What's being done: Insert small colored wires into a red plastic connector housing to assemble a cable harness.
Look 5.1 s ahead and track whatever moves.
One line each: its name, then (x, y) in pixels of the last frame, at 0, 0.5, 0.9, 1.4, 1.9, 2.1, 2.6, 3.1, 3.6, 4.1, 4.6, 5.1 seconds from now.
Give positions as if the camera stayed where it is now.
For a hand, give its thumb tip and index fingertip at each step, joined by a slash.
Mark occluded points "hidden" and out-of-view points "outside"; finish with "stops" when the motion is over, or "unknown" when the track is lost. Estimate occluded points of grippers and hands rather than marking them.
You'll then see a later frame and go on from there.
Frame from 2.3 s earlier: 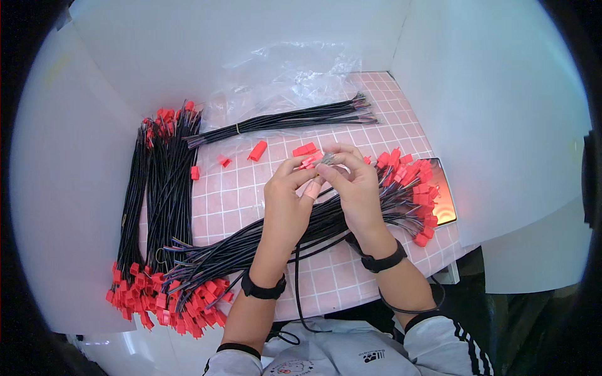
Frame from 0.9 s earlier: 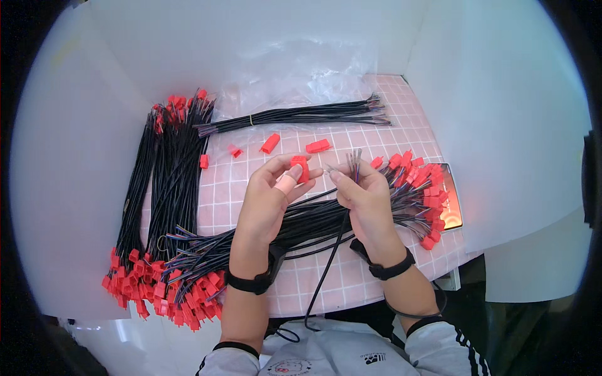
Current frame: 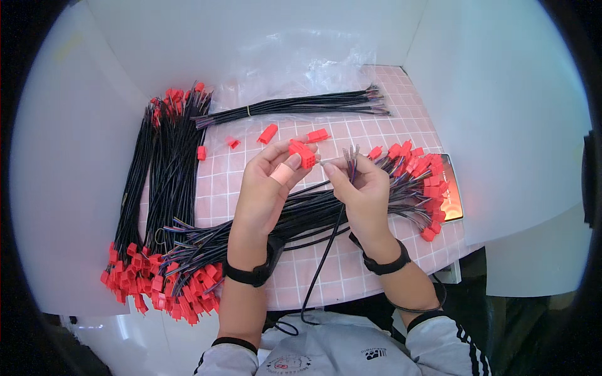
left hand: (298, 156)/(301, 140) (299, 157)/(304, 141) (299, 158)/(301, 138) (298, 159)/(296, 133) (293, 155)/(298, 134) (289, 153)/(296, 135) (302, 163)/(298, 141) (286, 150)/(297, 149) (289, 150)/(299, 152) (294, 157)/(299, 155) (301, 160)/(313, 151) (302, 159)/(313, 153)

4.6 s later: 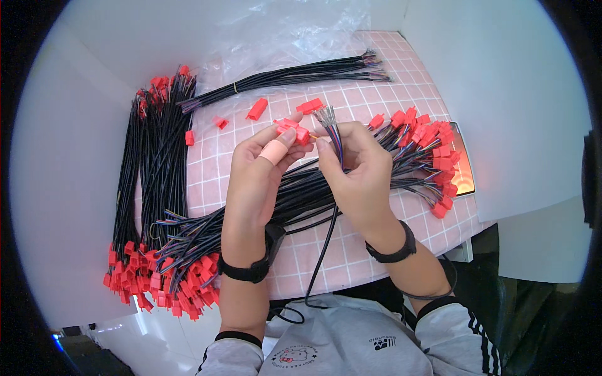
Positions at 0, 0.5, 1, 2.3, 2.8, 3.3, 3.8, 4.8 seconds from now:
black cable with colored wire ends: (329, 235) (322, 234) (314, 234) (306, 238) (310, 238) (302, 237) (283, 240) (280, 240)
right hand: (318, 143)/(325, 144) (319, 139)/(321, 139) (332, 132)/(321, 127) (324, 148)/(330, 151) (318, 145)/(325, 149) (321, 140)/(321, 149) (316, 157)/(319, 163) unknown

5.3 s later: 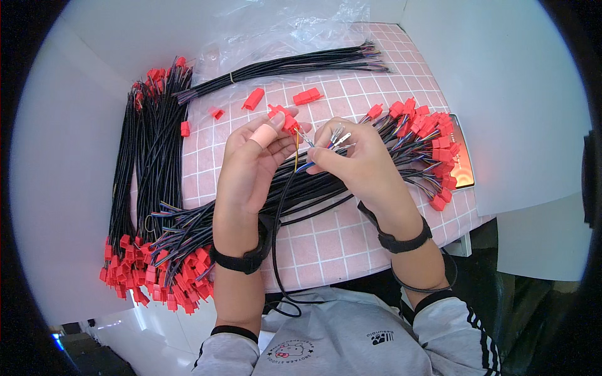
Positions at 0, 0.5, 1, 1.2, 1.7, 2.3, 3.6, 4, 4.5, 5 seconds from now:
red plastic connector housing: (286, 119) (289, 120) (291, 122) (295, 123) (296, 127) (286, 119) (291, 128) stops
black cable with colored wire ends: (275, 231) (278, 231) (285, 232) (289, 232) (295, 232) (279, 231) (281, 231) (283, 230) (286, 230) (288, 229)
left hand: (276, 114)/(292, 112) (283, 117)/(297, 117) (292, 124)/(296, 115) (300, 128)/(302, 115) (301, 131)/(302, 115) (277, 119)/(291, 106) (289, 123)/(297, 126) (286, 122)/(295, 123) (284, 121)/(295, 117) (285, 121)/(295, 114)
right hand: (311, 152)/(317, 158) (312, 149)/(316, 153) (313, 142)/(317, 147) (313, 146)/(318, 148) (313, 142)/(318, 146) (317, 146)/(319, 152) (313, 152)/(316, 147) (311, 149)/(316, 143) (312, 148)/(323, 144) (310, 147)/(321, 144)

